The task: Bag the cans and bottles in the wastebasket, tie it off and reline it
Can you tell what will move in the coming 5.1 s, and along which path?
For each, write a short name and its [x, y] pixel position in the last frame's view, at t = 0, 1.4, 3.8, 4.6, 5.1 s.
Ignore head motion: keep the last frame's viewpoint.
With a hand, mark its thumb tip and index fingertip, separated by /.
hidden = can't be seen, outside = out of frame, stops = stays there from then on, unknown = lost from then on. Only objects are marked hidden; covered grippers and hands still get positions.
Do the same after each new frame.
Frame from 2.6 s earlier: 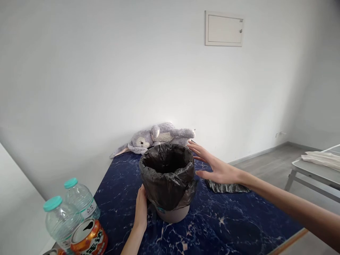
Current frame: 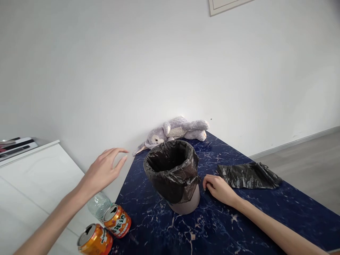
clear plastic bottle with teal cap: [99, 205] [165, 162] hidden hidden hidden
orange soda can: [96, 240] [96, 240] hidden [174, 162] [174, 162]
left hand: [128, 158]/[128, 155] [161, 157]/[162, 139] unknown

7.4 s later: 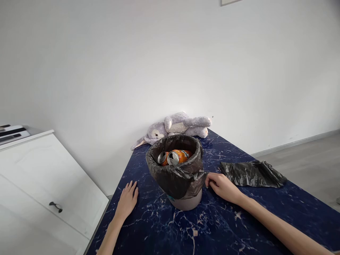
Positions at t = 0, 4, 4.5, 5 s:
black trash bag: [175, 171] [179, 190] [179, 158] [180, 162]
taupe wastebasket with dark rim: [181, 183] [193, 213] [191, 203] [191, 203]
right hand: [212, 182]/[208, 187] [226, 205]/[210, 181] [221, 121]/[209, 132] [180, 132]/[188, 137]

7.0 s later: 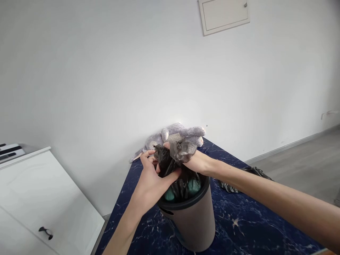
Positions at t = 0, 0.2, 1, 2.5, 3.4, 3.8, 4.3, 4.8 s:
black trash bag: [179, 174] [180, 173] [187, 173] [185, 176] [177, 179] [175, 180] [174, 182] [170, 180]
left hand: [179, 166]/[158, 150] [175, 170]/[171, 163] [192, 165]/[181, 160] [182, 155]/[184, 167] [170, 151]/[168, 157] [171, 147]/[170, 151] [178, 154]/[176, 162] [165, 152]/[163, 157]
right hand: [159, 149]/[156, 155] [163, 144]/[156, 155] [173, 145]/[179, 163] [203, 154]/[188, 153] [195, 166]/[181, 161] [181, 165]/[176, 161] [182, 167]/[180, 163] [186, 180]/[181, 178]

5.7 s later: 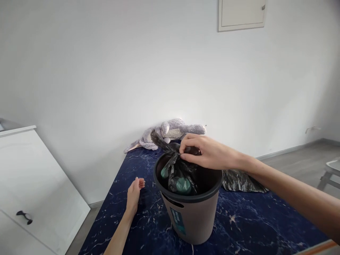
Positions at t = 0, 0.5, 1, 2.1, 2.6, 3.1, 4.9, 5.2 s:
black trash bag: [177, 171] [209, 145] [231, 127] hidden [215, 152] stops
spare black trash bag: [242, 182] [242, 182] [242, 182] [242, 182] [238, 176] [249, 192] [279, 216] [291, 214]
left hand: [139, 173]/[145, 178] [148, 182]/[151, 187] [150, 182]/[152, 187] unknown

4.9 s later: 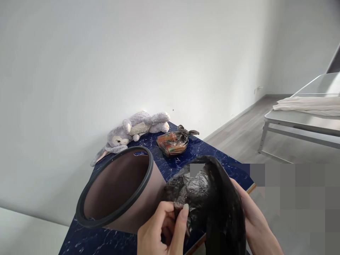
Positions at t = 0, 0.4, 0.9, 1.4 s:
spare black trash bag: [207, 200] [207, 201] [207, 205] [207, 210]
right hand: [221, 178]/[216, 176] [235, 186]/[237, 165] unknown

